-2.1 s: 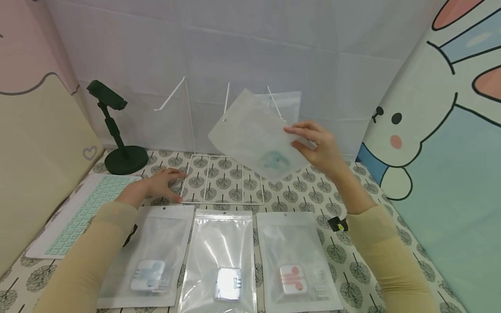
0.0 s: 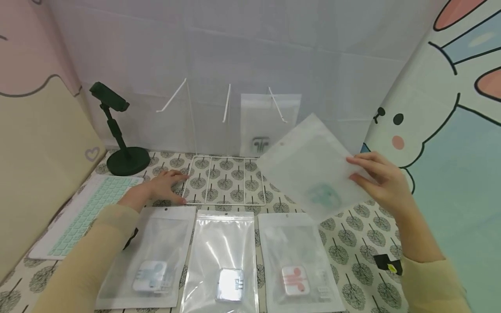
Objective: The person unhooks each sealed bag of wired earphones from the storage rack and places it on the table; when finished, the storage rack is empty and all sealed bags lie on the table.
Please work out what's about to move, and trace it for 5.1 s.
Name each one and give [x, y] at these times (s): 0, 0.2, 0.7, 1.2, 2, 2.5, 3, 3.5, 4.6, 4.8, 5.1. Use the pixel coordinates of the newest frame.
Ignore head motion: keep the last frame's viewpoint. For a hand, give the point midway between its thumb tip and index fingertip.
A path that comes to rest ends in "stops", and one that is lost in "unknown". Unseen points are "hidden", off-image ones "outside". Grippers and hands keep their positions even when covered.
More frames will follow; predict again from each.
sealed bag with teal earphones: hidden [329, 173] [356, 192] [370, 211] [375, 244] [379, 248] [370, 251] [366, 255] [357, 253] stops
right hand: [348, 169] [359, 172] [383, 190] [395, 208] [394, 233] [396, 241] [385, 249] [378, 253] [360, 196] [345, 177] [327, 152]

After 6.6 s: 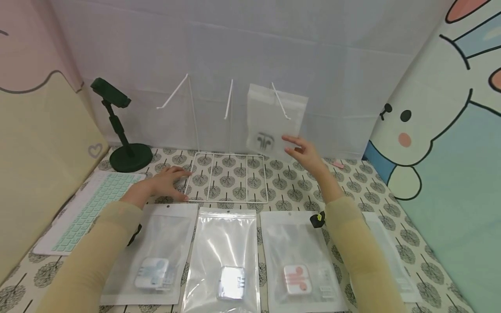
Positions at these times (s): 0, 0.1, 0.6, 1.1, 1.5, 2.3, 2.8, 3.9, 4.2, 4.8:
sealed bag with black earphones: [276, 123] [276, 123] [286, 125] [294, 126] [299, 127] [312, 131] [319, 137] [336, 140] [349, 138] [351, 152]
right hand: [283, 143] [284, 144] [300, 143] [313, 141] [321, 137] [336, 134] [347, 141] [367, 144] [383, 146] [377, 158]

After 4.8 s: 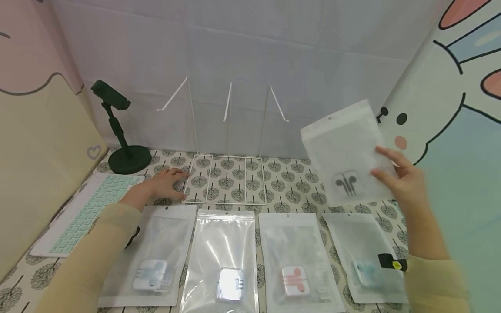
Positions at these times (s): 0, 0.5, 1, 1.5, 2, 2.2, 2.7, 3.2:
sealed bag with black earphones: [348, 154] [326, 165] [308, 168] [311, 173] [312, 179] [313, 181] [311, 184] [310, 184]
right hand: [373, 160] [343, 164] [322, 165] [326, 169] [325, 177] [326, 180] [325, 190] [325, 195]

